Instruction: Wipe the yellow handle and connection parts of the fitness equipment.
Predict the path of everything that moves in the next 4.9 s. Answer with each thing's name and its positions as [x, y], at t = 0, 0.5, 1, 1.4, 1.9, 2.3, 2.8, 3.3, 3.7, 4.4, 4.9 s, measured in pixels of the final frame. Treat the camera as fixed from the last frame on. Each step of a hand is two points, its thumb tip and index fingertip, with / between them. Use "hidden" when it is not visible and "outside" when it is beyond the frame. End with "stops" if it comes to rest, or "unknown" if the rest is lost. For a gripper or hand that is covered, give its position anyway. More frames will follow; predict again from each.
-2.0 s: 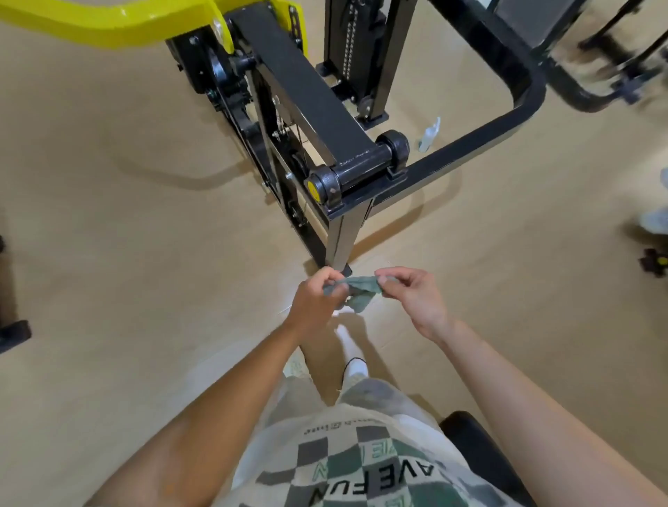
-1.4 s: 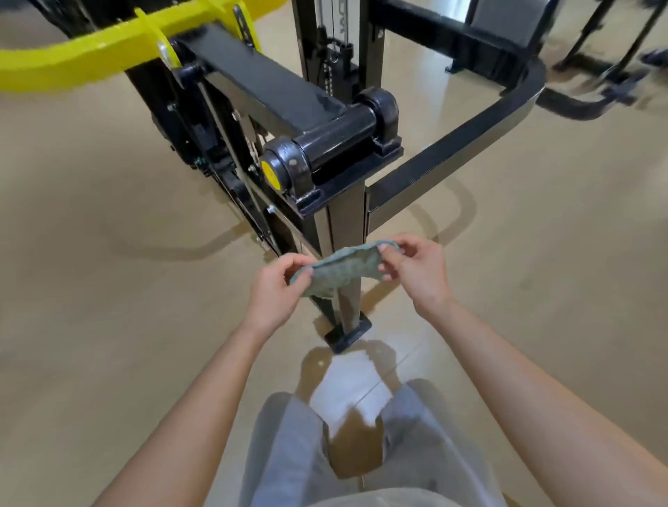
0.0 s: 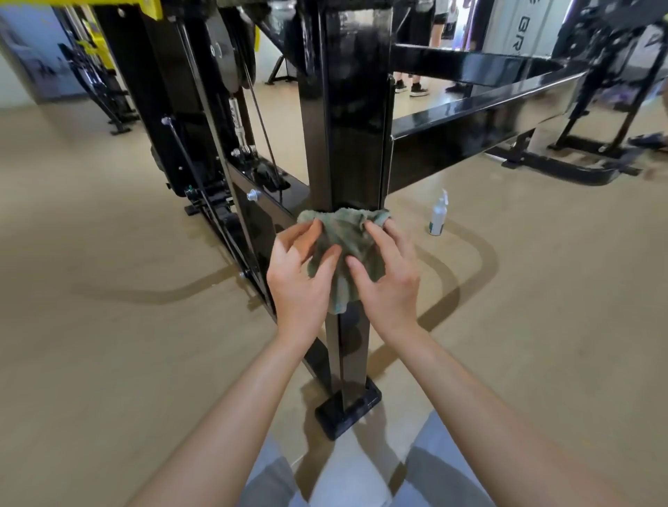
green cleaning cloth: [344, 249] [344, 318] [347, 370] [346, 389] [349, 406] [355, 396] [357, 379] [373, 374] [372, 368] [365, 375] [366, 391]
left hand: [333, 246]/[317, 222] [339, 324]/[324, 304] [345, 371]/[335, 363] [347, 396]/[341, 390] [343, 417]/[342, 410] [342, 405]/[345, 401] [346, 400]/[340, 387] [341, 390]/[336, 381] [346, 372]/[339, 366] [343, 368]/[338, 364] [335, 366]/[335, 366]
right hand: [353, 260]/[371, 225] [360, 316]/[369, 300] [359, 363]/[365, 359] [358, 391]/[365, 385] [353, 411]/[361, 403] [357, 394]/[362, 384] [362, 388]/[362, 358] [378, 368]/[375, 360] [379, 358]/[368, 357] [364, 384]/[361, 366] [365, 402]/[357, 382]

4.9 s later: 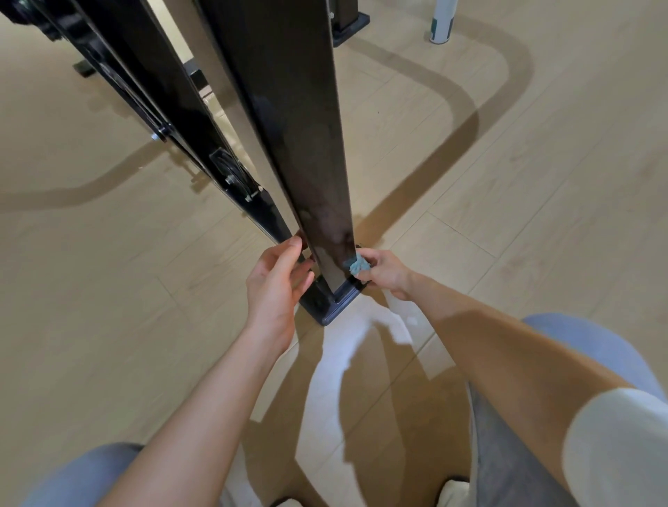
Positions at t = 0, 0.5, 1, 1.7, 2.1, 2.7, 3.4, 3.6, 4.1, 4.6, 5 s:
green cleaning cloth: [358, 267] [360, 243] [359, 235] [352, 131] outside [344, 68] [298, 250] [295, 241] [286, 244] [299, 247] [300, 265]
left hand: [299, 240]/[301, 241] [288, 224]/[290, 221] [282, 211]/[292, 213] [265, 182]/[287, 192] [265, 178]/[272, 186] [212, 63]/[228, 52] [293, 240]/[302, 223] [284, 231]/[291, 221] [279, 233]/[276, 233] [291, 236]/[297, 237] [296, 251]/[304, 261]
right hand: [358, 280]/[345, 257] [361, 223]/[352, 231] [352, 208]/[343, 223] [345, 92]/[327, 107] outside [334, 26]/[303, 36] [310, 256]/[297, 223] [300, 254]/[301, 210] [303, 235]/[328, 181] [302, 231]/[332, 175] [308, 220]/[328, 177]

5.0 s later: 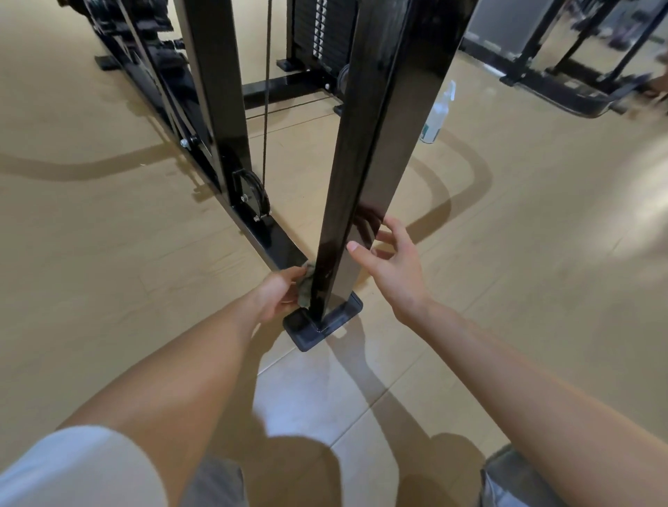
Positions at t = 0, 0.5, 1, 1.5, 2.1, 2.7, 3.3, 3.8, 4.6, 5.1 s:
green cleaning cloth: [306, 285] [302, 289] [307, 243] [321, 171] [349, 41] outside outside outside outside outside
left hand: [307, 271]/[309, 282] [313, 273]/[311, 282] [310, 231]/[315, 237] [315, 157]/[325, 162] [345, 54]/[356, 54] [356, 4]/[342, 2] outside outside outside outside
right hand: [351, 241]/[371, 212] [348, 243]/[372, 211] [345, 216]/[393, 164] [343, 174]/[388, 142] [344, 177]/[390, 138] outside outside outside outside outside

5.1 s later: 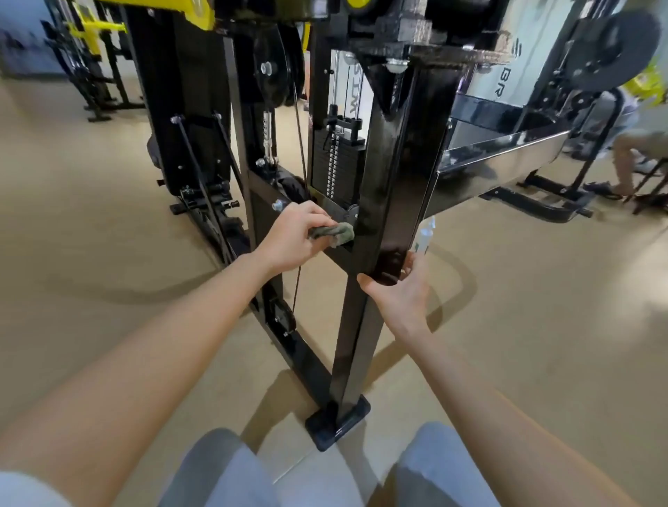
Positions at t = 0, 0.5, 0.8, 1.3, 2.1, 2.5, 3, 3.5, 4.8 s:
green cleaning cloth: [336, 233] [350, 253] [367, 209] outside outside outside [197, 7] [261, 60] [321, 198]
left hand: [333, 241]/[335, 228] [363, 257]/[354, 253] [372, 185]/[369, 206] outside outside outside [201, 1]/[211, 6] outside [211, 14]/[214, 23]
right hand: [357, 277]/[390, 256] [364, 270]/[391, 256] [378, 230]/[369, 216] outside outside outside [201, 7]/[208, 10] [267, 52]/[282, 69] [288, 217]/[306, 203]

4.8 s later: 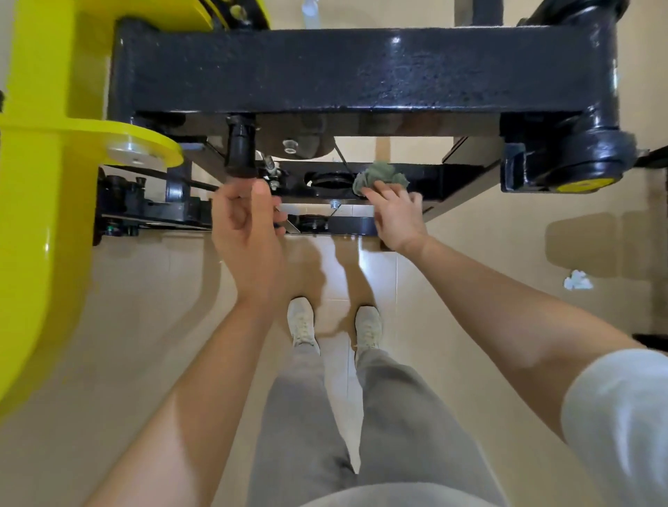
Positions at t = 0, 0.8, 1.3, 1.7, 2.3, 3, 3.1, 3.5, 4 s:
green cleaning cloth: [379, 178] [419, 174] [390, 182] [343, 197] [411, 181] [464, 151] [445, 175] [452, 164] [433, 193]
left hand: [256, 185]/[257, 186] [319, 225]/[309, 187] [312, 228]/[310, 186] [317, 225]/[316, 195] [412, 184]/[405, 177] [470, 171]/[468, 166] [454, 186]/[453, 186] [457, 174]/[457, 168] [424, 208]/[431, 205]
right hand: [380, 217]/[368, 190] [406, 209]/[413, 179] [400, 212]/[384, 194] [354, 225]/[337, 210] [450, 203]/[487, 201] [452, 193]/[478, 184] [453, 194]/[480, 184] [456, 199]/[481, 185] [447, 222]/[487, 183]

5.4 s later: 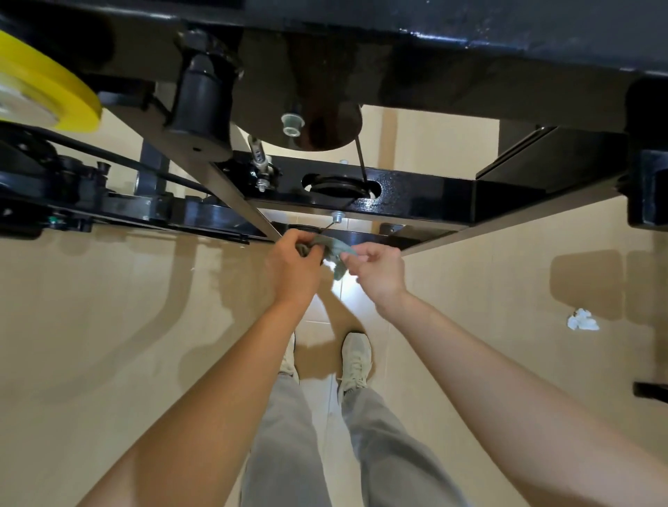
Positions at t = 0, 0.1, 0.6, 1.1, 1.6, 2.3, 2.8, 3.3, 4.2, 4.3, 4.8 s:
green cleaning cloth: [332, 252] [322, 232] [320, 209] [298, 261] [127, 191] outside outside outside [153, 165] [161, 157] [211, 159]
left hand: [318, 245]/[318, 241] [308, 226]/[306, 223] [305, 207]/[308, 199] [275, 262]/[274, 250] [60, 192]/[50, 196] outside outside outside [95, 166]/[101, 176] [104, 143]/[102, 142] [181, 159]/[179, 148]
right hand: [343, 257]/[344, 259] [331, 237]/[334, 245] [335, 225]/[334, 234] [323, 269]/[325, 264] [223, 197]/[164, 178] outside outside outside [211, 187]/[205, 146] [190, 176]/[192, 119] [211, 173]/[226, 139]

